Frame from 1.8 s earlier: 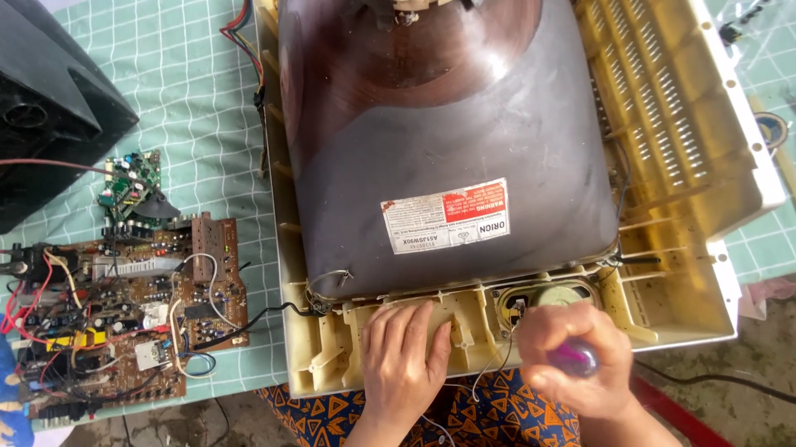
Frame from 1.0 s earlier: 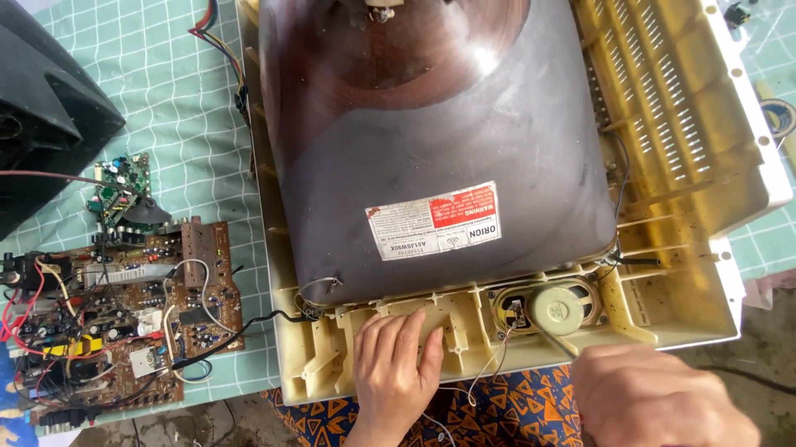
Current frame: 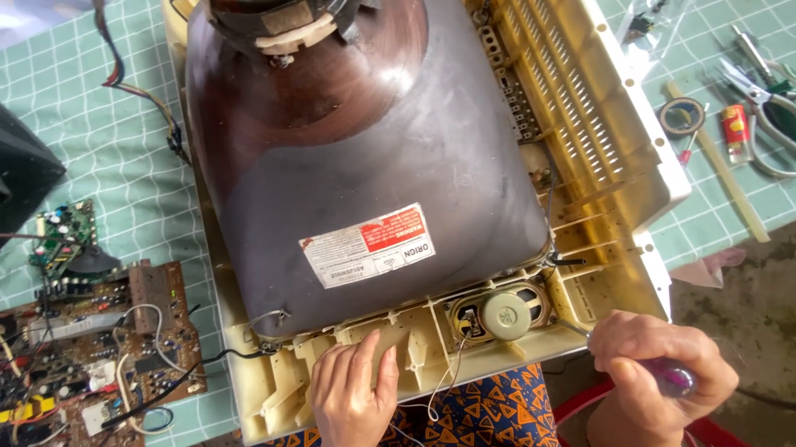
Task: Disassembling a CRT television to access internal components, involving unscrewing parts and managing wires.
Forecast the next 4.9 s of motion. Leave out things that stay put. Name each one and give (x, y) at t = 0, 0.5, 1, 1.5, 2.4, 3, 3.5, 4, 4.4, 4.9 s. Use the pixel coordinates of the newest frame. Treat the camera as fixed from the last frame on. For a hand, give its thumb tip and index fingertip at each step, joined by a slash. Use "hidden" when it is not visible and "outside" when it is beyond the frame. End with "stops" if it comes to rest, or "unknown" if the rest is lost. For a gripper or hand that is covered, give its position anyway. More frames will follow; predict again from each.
purple-handled screwdriver: (632, 356) (625, 373) (768, 423) (787, 396) (695, 303) (666, 320) (635, 326) (655, 338) (646, 338) (646, 338)
right hand: (612, 365)/(624, 356) (609, 384)/(625, 365) outside outside (736, 274)/(752, 291) (712, 302)/(717, 314) (639, 307)/(654, 316) (674, 336)/(686, 338) (657, 336)/(668, 340) (653, 347)/(657, 342)

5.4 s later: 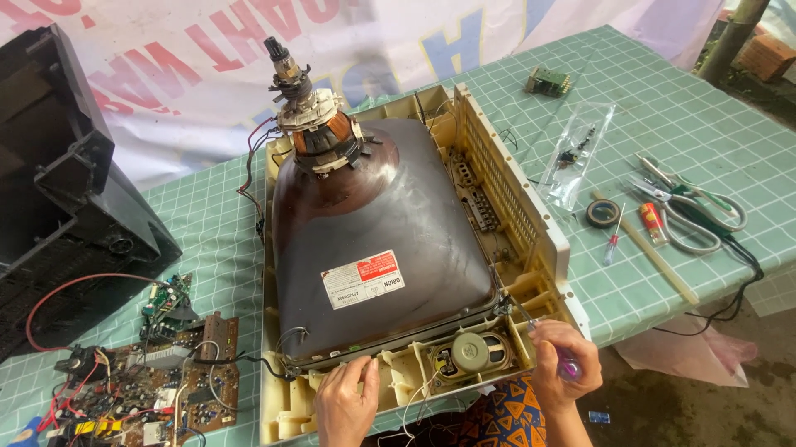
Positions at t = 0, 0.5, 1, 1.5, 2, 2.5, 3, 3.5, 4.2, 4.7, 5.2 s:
purple-handled screwdriver: (545, 340) (544, 338) (541, 337) (541, 339) (542, 333) (543, 326) (578, 314) (554, 317) (592, 250) (574, 300) (578, 320)
left hand: (373, 366)/(369, 361) (372, 366)/(368, 360) (373, 367)/(368, 361) (373, 367)/(369, 362) (374, 365)/(370, 361) (381, 374)/(378, 368) (378, 373)/(377, 368) (377, 372)/(375, 365) (370, 372)/(368, 368) (368, 374)/(368, 371) (343, 378)/(343, 375)
right hand: (546, 339)/(549, 339) (546, 339)/(548, 338) (547, 337)/(549, 338) (545, 337)/(547, 339) (546, 341)/(546, 339) (543, 336)/(544, 335) (618, 337)/(617, 333) (609, 346)/(617, 338) (664, 286)/(650, 275) (638, 334)/(634, 323) (604, 314)/(610, 324)

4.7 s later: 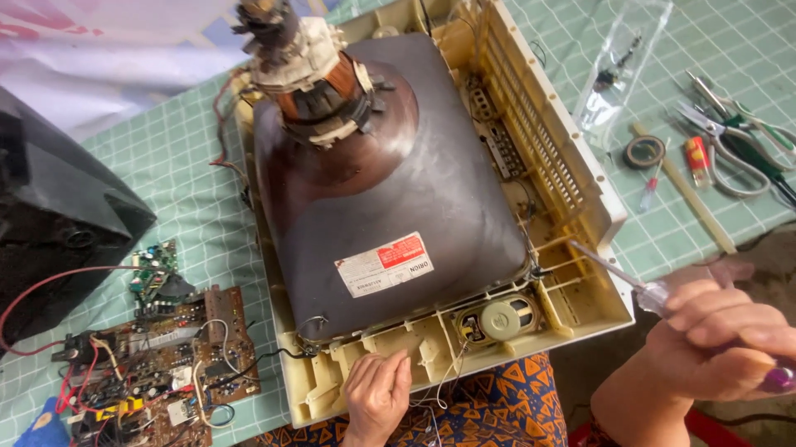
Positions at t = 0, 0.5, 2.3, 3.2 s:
purple-handled screwdriver: (664, 305) (654, 316) (607, 338) (515, 338)
left hand: (406, 359)/(405, 354) (380, 364)/(378, 359) (315, 392)/(316, 383) (316, 396)/(319, 385)
right hand: (758, 365)/(742, 340) (694, 317)/(693, 322) (678, 371)/(667, 374) (549, 354)/(552, 340)

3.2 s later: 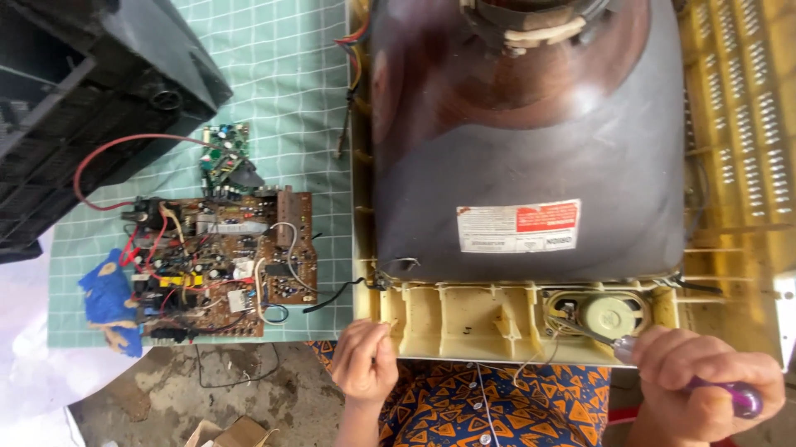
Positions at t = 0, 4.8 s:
purple-handled screwdriver: (649, 358) outside
left hand: (386, 339)/(388, 328) (449, 330)/(451, 323)
right hand: (707, 397)/(701, 375) outside

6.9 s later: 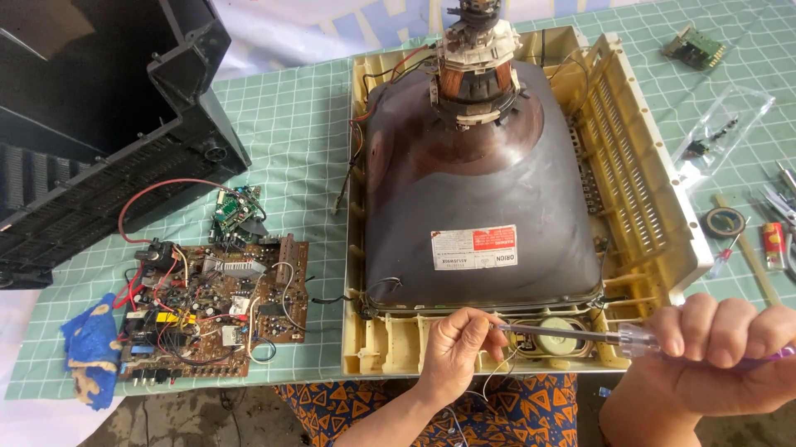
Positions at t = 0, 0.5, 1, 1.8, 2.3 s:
purple-handled screwdriver: (639, 340) (639, 339) (638, 349) (622, 318) (623, 314)
left hand: (486, 323)/(502, 328) (488, 320)/(505, 327) (490, 318)/(505, 328) (488, 306)/(507, 311) (486, 306)/(506, 301)
right hand: outside/(748, 358) outside/(745, 356) outside/(742, 379) (779, 327)/(727, 321) (781, 322)/(729, 315)

